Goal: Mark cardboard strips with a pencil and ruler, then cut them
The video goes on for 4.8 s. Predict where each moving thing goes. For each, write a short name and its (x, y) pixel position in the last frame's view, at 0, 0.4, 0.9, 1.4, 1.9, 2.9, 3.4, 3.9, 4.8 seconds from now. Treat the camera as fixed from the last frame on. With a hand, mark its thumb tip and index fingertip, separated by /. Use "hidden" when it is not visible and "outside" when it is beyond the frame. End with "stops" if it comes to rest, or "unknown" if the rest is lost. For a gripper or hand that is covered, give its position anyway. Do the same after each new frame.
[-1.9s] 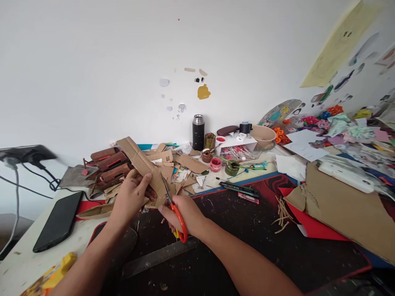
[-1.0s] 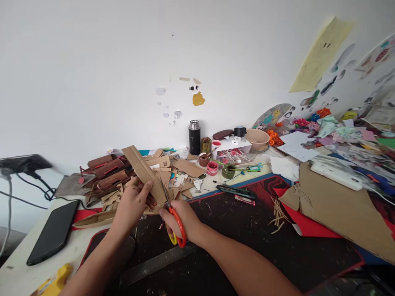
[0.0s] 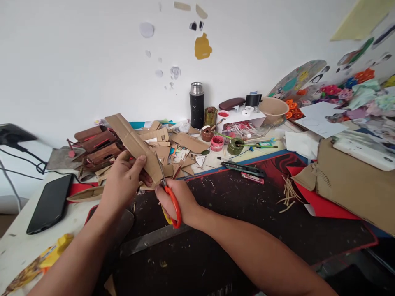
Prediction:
brown cardboard strip: (134, 146) (134, 146) (136, 146) (138, 149) (140, 149) (143, 147) (101, 140) (78, 136) (110, 147)
scissors with red and yellow handles: (168, 196) (166, 195) (167, 200) (168, 198) (168, 199) (175, 184) (167, 195) (162, 203) (161, 206)
left hand: (151, 155)/(144, 156) (149, 156)/(143, 156) (151, 156)/(144, 158) (153, 156)/(144, 159) (156, 157)/(145, 157) (152, 153)/(151, 158) (101, 136)/(110, 148) (72, 129)/(90, 139) (113, 140)/(116, 146)
right hand: (151, 188)/(161, 199) (151, 190)/(160, 199) (140, 199)/(150, 200) (147, 187)/(154, 200) (145, 192)/(155, 201) (153, 175)/(164, 183) (147, 188)/(148, 195) (141, 212)/(141, 205) (136, 213)/(142, 209)

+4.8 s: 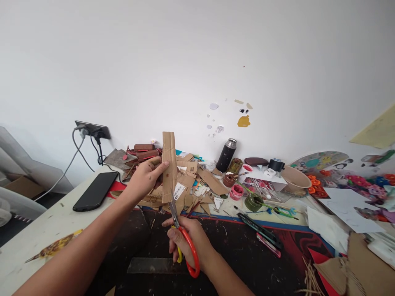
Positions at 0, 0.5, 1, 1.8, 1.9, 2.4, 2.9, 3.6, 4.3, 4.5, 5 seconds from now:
right hand: (167, 227)/(159, 227) (164, 229)/(159, 228) (163, 229)/(159, 228) (161, 231)/(159, 229) (161, 231)/(159, 229) (160, 232)/(159, 229) (161, 228)/(164, 237) (161, 226)/(167, 241) (156, 243)/(161, 229) (161, 230)/(163, 230) (168, 220)/(169, 227)

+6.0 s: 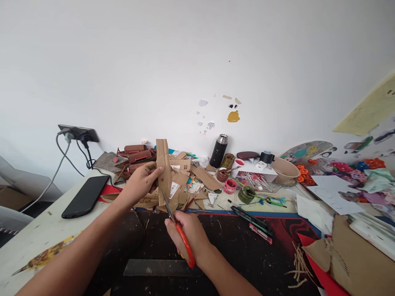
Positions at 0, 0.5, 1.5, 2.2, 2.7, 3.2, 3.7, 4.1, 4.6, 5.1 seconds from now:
brown cardboard strip: (164, 172) (164, 173) (165, 173) (164, 173) (163, 175) (160, 176) stops
scissors with red and yellow handles: (177, 226) (175, 228) (178, 223) (177, 224) (176, 226) (172, 232) stops
right hand: (165, 223)/(176, 232) (165, 223)/(172, 233) (162, 219)/(161, 224) (160, 219)/(169, 229) (159, 222)/(170, 234) (163, 227)/(170, 236) (155, 230)/(163, 235) (149, 247)/(157, 230) (146, 255)/(156, 229) (153, 237)/(155, 229)

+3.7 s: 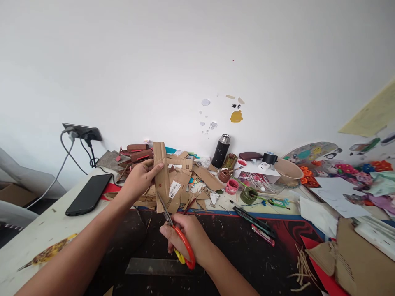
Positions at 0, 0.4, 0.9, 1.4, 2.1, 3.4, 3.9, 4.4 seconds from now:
brown cardboard strip: (162, 176) (161, 176) (161, 177) (161, 178) (164, 180) (163, 180) (165, 182) (166, 183)
left hand: (170, 164)/(167, 164) (171, 164)/(166, 166) (171, 164)/(166, 167) (170, 164)/(167, 167) (174, 168)/(169, 169) (173, 169)/(169, 170) (173, 167)/(171, 169) (175, 171)/(172, 170)
right hand: (157, 229)/(164, 234) (151, 246)/(159, 229) (148, 254)/(158, 228) (155, 236)/(156, 228) (155, 227)/(165, 235) (157, 230)/(165, 237) (148, 250)/(160, 232) (155, 228)/(166, 235)

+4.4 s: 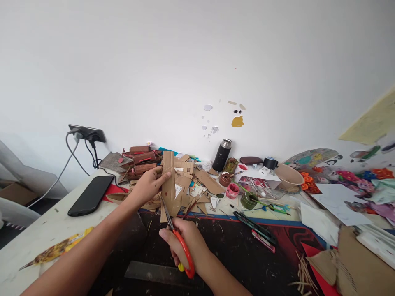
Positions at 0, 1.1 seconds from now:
brown cardboard strip: (168, 186) (162, 178)
left hand: (177, 174)/(174, 173) (170, 167)/(169, 169)

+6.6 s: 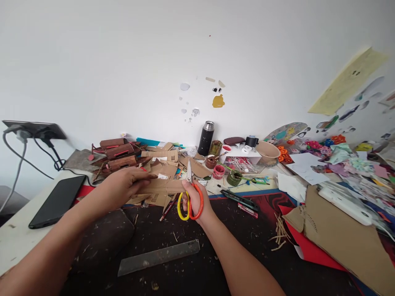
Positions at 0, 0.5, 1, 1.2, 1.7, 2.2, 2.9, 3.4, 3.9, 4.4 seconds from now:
brown cardboard strip: (159, 187) (162, 168) (155, 165) (145, 159) (134, 155) (132, 153) (138, 156) (139, 156) stops
scissors with red and yellow handles: (190, 192) (195, 190) (179, 203) (177, 205) (167, 215) (169, 213) (169, 213) (170, 212) stops
left hand: (151, 179)/(155, 178) (168, 188)/(169, 188) (160, 168)/(156, 178) (149, 160)/(148, 169) (138, 155)/(139, 161) (135, 154)/(137, 158) (146, 158)/(145, 163) (148, 159)/(144, 165) (148, 159)/(147, 163) (150, 161)/(148, 164)
right hand: (180, 178)/(185, 187) (190, 174)/(192, 185) (167, 190)/(171, 198) (167, 191)/(163, 202) (163, 205)/(148, 211) (155, 206)/(152, 214) (151, 209)/(152, 213) (154, 206)/(155, 212) (157, 204)/(158, 213) (155, 204)/(163, 216)

